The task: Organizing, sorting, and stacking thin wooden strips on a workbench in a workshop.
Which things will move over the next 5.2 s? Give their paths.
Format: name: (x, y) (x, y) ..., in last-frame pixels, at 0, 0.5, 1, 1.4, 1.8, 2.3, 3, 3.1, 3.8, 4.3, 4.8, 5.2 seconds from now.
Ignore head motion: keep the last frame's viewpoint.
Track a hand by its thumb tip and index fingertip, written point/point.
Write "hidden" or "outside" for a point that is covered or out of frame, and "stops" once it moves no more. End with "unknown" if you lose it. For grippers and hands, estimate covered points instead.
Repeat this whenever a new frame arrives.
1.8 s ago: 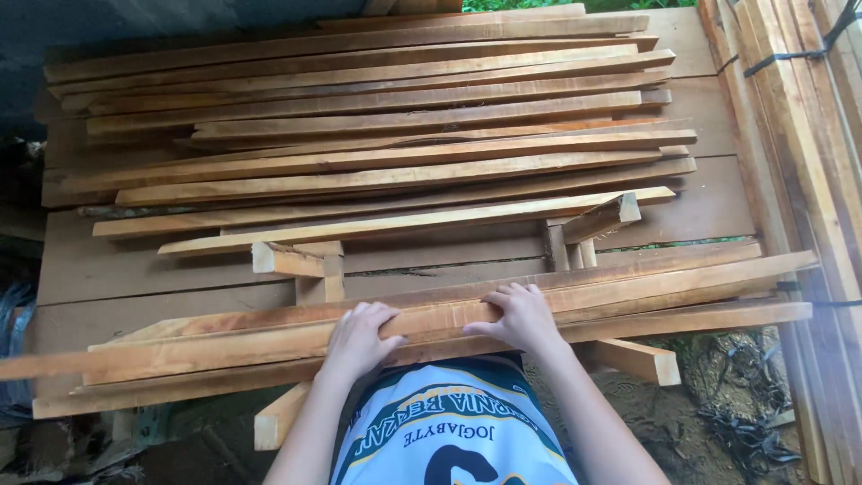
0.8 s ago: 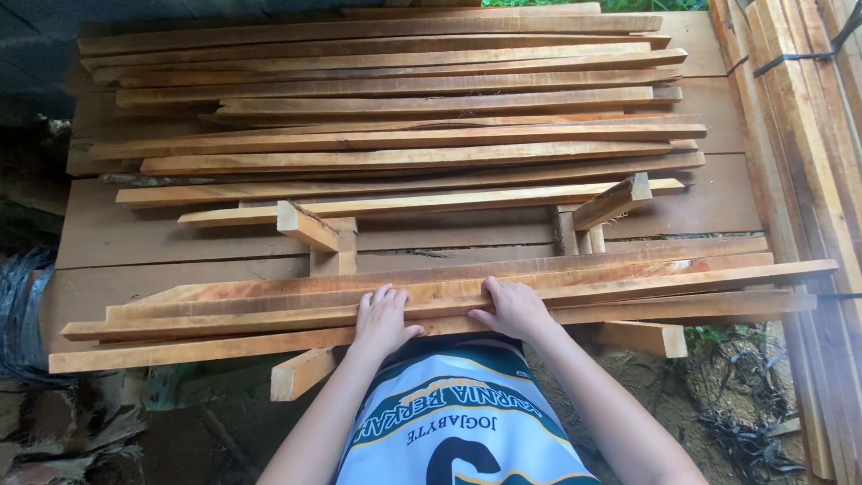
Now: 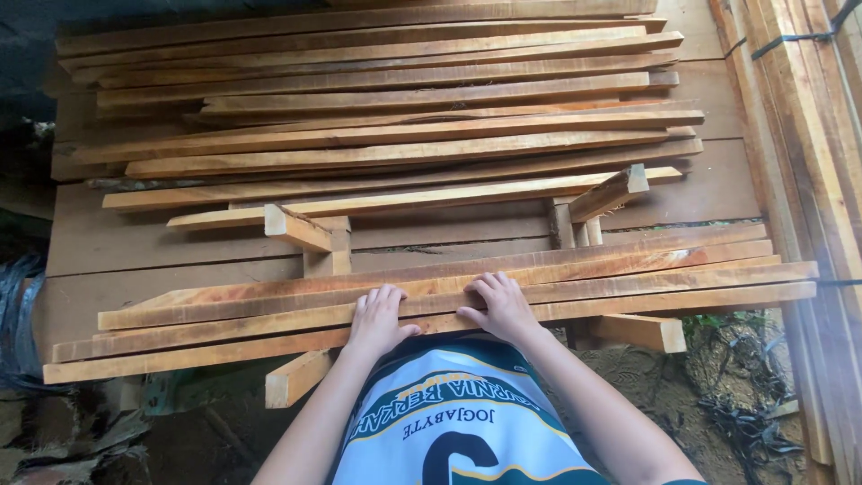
long thin wooden strip: (438, 304) (440, 282) (449, 246) (442, 236) stops
wooden strip with tapered end: (451, 271) (451, 271) (451, 271) (450, 268) (448, 265) (447, 267) (442, 279) (444, 281) (448, 293) (446, 293) stops
left hand: (414, 332)/(403, 298) (417, 313)/(402, 274) (427, 282)/(407, 273) (425, 289)/(406, 271) (426, 286)/(403, 271) (422, 290)/(400, 278) (434, 298)/(412, 291) (434, 299)/(414, 290) (442, 328)/(418, 273) (440, 287)/(417, 275) (443, 319)/(417, 270) (435, 329)/(417, 271)
right hand: (459, 312)/(468, 291) (460, 293)/(468, 272) (455, 260)/(458, 238) (458, 275)/(467, 263) (452, 275)/(465, 263) (449, 281)/(468, 268) (460, 297)/(460, 275) (460, 301)/(460, 279) (460, 310)/(465, 288) (456, 313)/(461, 297) (443, 300)/(447, 283) (443, 302)/(449, 286)

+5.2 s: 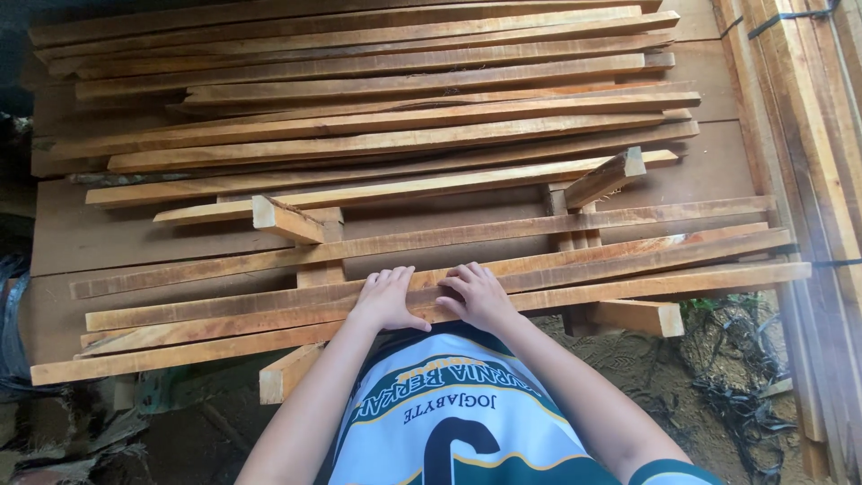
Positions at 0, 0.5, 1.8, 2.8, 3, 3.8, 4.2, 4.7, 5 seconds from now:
long thin wooden strip: (434, 238) (434, 238) (435, 255) (433, 270) (436, 271) (430, 273) (427, 274) (421, 276) (428, 271)
wooden strip with tapered end: (434, 296) (441, 297) (441, 281) (439, 293) stops
left hand: (430, 329)/(410, 268) (426, 333)/(423, 279) (427, 282)/(406, 260) (416, 307)/(406, 272) stops
right hand: (437, 301)/(443, 284) (441, 293)/(455, 259) (436, 255)/(452, 251) (442, 278)/(451, 264) (439, 282)/(448, 266) (437, 285)/(444, 266) (436, 286)/(445, 265) (442, 289)/(448, 269) (429, 285)/(436, 263)

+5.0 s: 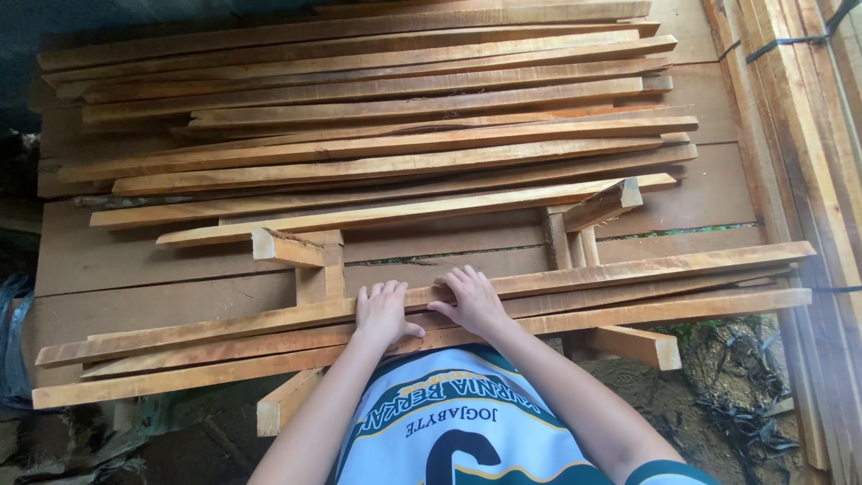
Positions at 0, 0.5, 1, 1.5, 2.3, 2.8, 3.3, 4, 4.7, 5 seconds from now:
long thin wooden strip: (431, 296) (433, 295) (432, 295) (429, 295) (428, 297) (432, 297) (436, 295) (451, 306) (437, 306) (440, 305)
bundle of thin wooden strips: (434, 326) (434, 326) (434, 326) (434, 326) (434, 326) (434, 326) (434, 326) (460, 328) (442, 324) (441, 324)
left hand: (418, 334)/(403, 287) (418, 332)/(403, 293) (414, 327)/(401, 294) (413, 322)/(400, 292) (414, 323)/(401, 293) (416, 346)/(403, 288) (415, 349)/(402, 290) (514, 328)/(498, 293) (479, 348)/(495, 283) (468, 329)/(465, 326)
right hand: (432, 308)/(438, 285) (430, 305)/(435, 286) (431, 308)/(443, 285) (427, 312)/(433, 288) (437, 302)/(444, 286) (435, 288)/(455, 298) (443, 276)/(448, 273) (557, 308)/(548, 327) (550, 312)/(555, 332) (551, 309)/(547, 333)

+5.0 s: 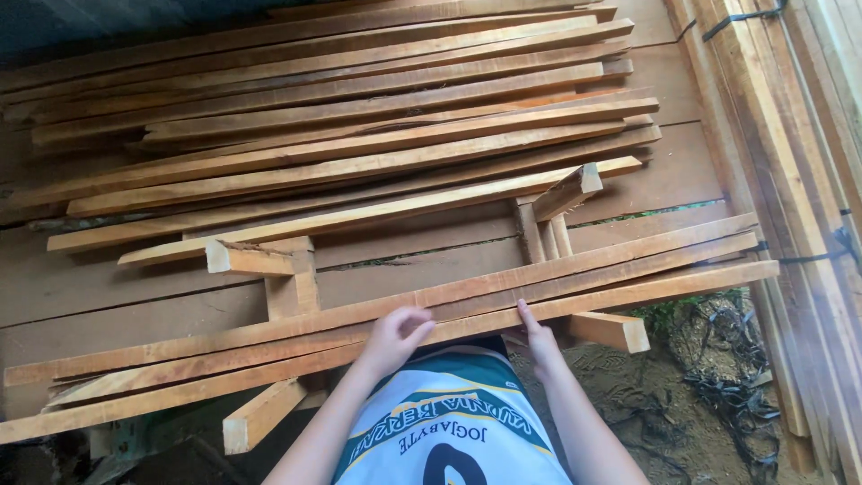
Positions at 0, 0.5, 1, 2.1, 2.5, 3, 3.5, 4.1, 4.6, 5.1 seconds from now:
long thin wooden strip: (404, 303) (394, 305) (391, 306) (396, 306) (398, 304) (395, 304) (392, 270) (387, 256) (384, 264) (382, 270)
wooden strip with tapered end: (418, 318) (418, 318) (418, 318) (418, 318) (409, 320) (409, 321) (402, 286) (398, 273) (398, 279) (396, 284)
bundle of thin wooden strips: (411, 322) (403, 325) (408, 328) (405, 326) (404, 323) (401, 325) (397, 287) (393, 275) (390, 281) (389, 286)
left hand: (434, 325)/(431, 322) (367, 347)/(382, 367) (366, 344)/(379, 358) (349, 343)/(365, 351) (350, 339)/(362, 349) (350, 341)/(358, 341) (332, 289)/(335, 302) (335, 277)/(347, 296) (402, 317)/(384, 246) (392, 315)/(387, 253)
right hand: (518, 299)/(518, 322) (425, 293)/(458, 288) (424, 301)/(449, 290) (464, 295)/(462, 306) (532, 303)/(513, 321) (525, 293)/(512, 295) (508, 257)/(498, 263) (511, 236)/(495, 249) (426, 311)/(428, 244) (435, 305)/(420, 244)

